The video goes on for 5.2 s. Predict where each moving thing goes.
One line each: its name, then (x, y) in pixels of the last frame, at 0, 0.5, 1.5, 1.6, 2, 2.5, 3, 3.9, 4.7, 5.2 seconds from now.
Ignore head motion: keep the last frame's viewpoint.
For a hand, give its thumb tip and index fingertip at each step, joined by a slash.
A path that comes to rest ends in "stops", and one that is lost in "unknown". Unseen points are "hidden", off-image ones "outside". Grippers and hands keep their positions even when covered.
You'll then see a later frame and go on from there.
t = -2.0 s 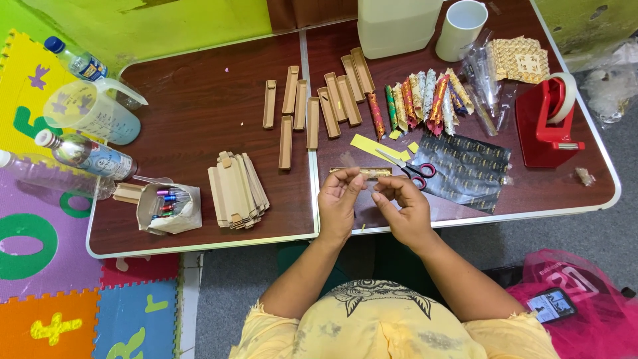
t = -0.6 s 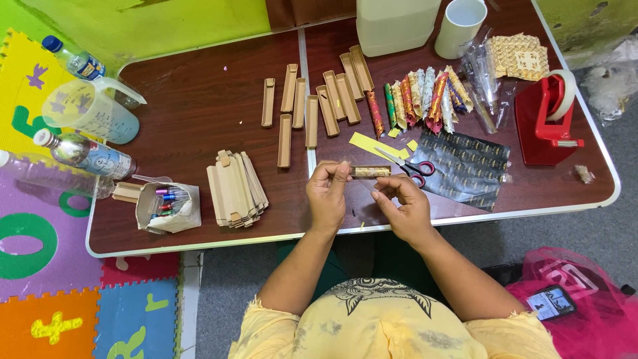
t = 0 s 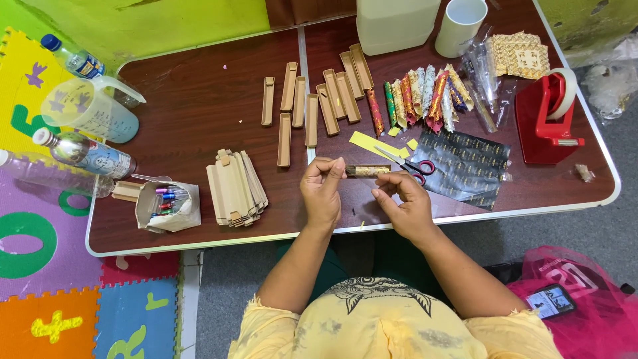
clear plastic wrapping sheet: (360, 182) (354, 165) stops
left hand: (342, 160)/(341, 167) (333, 157)/(327, 146) (337, 159)/(330, 148) (337, 160)/(332, 150) (334, 162)/(333, 158) stops
right hand: (375, 190)/(379, 177) (379, 181)/(381, 165) (367, 175)/(366, 158) (368, 173)/(367, 157) (368, 171)/(365, 160) (371, 167)/(368, 157) (376, 164)/(373, 156) stops

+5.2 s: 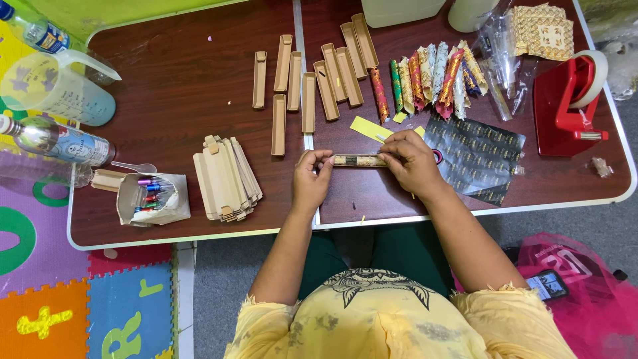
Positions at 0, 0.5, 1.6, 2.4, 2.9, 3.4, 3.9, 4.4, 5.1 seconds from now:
clear plastic wrapping sheet: (356, 158) (357, 158) (357, 158) (341, 150) (341, 150) (341, 151) (341, 151) (341, 151) (346, 154)
left hand: (332, 159)/(331, 153) (332, 161)/(332, 156) (331, 160)/(332, 154) (302, 149)/(296, 148) (303, 150)/(298, 147) (304, 150)/(299, 147) (304, 150)/(299, 148) stops
right hand: (382, 154)/(381, 148) (380, 155)/(381, 150) (381, 155)/(381, 150) (351, 185)/(352, 163) (354, 183)/(354, 160) (354, 184)/(352, 164) (355, 183)/(352, 162) (354, 184)/(353, 162) (369, 168)/(373, 147)

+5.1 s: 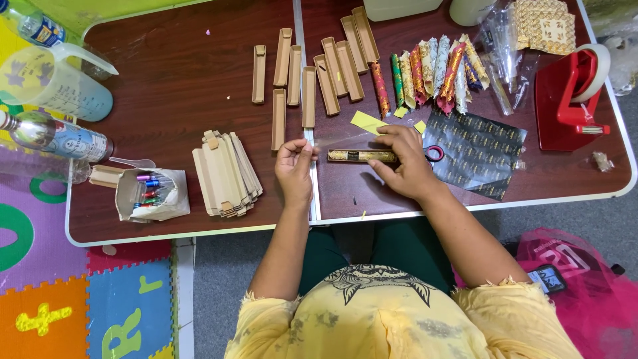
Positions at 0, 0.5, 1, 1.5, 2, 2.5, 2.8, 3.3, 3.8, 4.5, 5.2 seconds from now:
clear plastic wrapping sheet: (347, 149) (355, 146) (354, 149) (358, 149) (361, 147) (363, 149) stops
left hand: (309, 145)/(305, 142) (323, 147)/(320, 143) (325, 149)/(322, 143) (327, 150)/(330, 142) (330, 155)/(333, 137) (335, 154)/(338, 142) (336, 158)/(339, 147) (337, 160)/(339, 151) stops
right hand: (370, 162)/(374, 141) (387, 149)/(384, 135) (382, 157)/(387, 143) (390, 155)/(389, 147) (397, 151)/(390, 143) (394, 153)/(389, 146) (393, 154)/(391, 148) (394, 155)/(391, 150) (393, 155)/(391, 148) (391, 155)/(390, 150) (391, 160)/(391, 151)

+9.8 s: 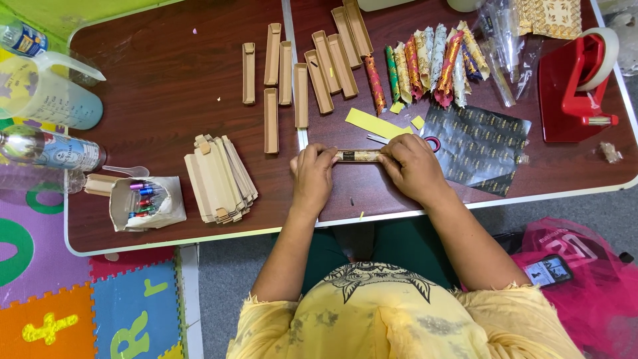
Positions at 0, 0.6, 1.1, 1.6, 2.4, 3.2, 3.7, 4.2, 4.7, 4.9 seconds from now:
right hand: (381, 156)/(383, 153) (379, 157)/(383, 154) (380, 157)/(383, 154) (381, 155)/(383, 152) (381, 151)/(383, 149) (374, 158)/(381, 146) (357, 182)/(357, 166) (354, 184)/(354, 162) stops

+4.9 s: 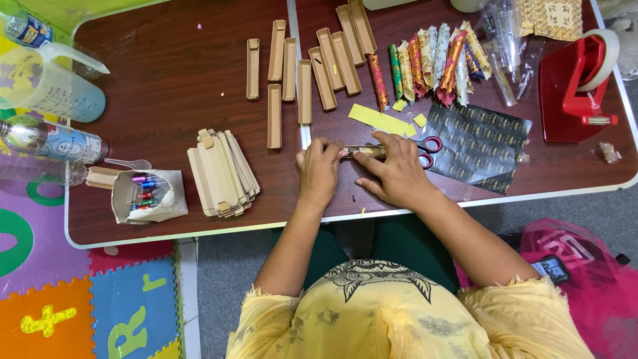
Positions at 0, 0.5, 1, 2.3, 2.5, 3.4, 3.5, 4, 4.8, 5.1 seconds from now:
left hand: (346, 153)/(343, 148) (346, 156)/(343, 149) (347, 156)/(344, 150) (335, 154)/(337, 150) (331, 155)/(333, 149) (330, 155)/(332, 150) (331, 155)/(334, 152) (329, 159)/(334, 153) (352, 163)/(355, 154) (352, 160)/(358, 156)
right hand: (357, 181)/(356, 156) (365, 171)/(372, 158) (371, 158)/(373, 155) (371, 155)/(374, 156) (372, 155)/(373, 157) (372, 155)/(374, 157) (372, 156)/(374, 157) (371, 155)/(373, 156) (372, 156)/(373, 157) (376, 163)/(376, 149)

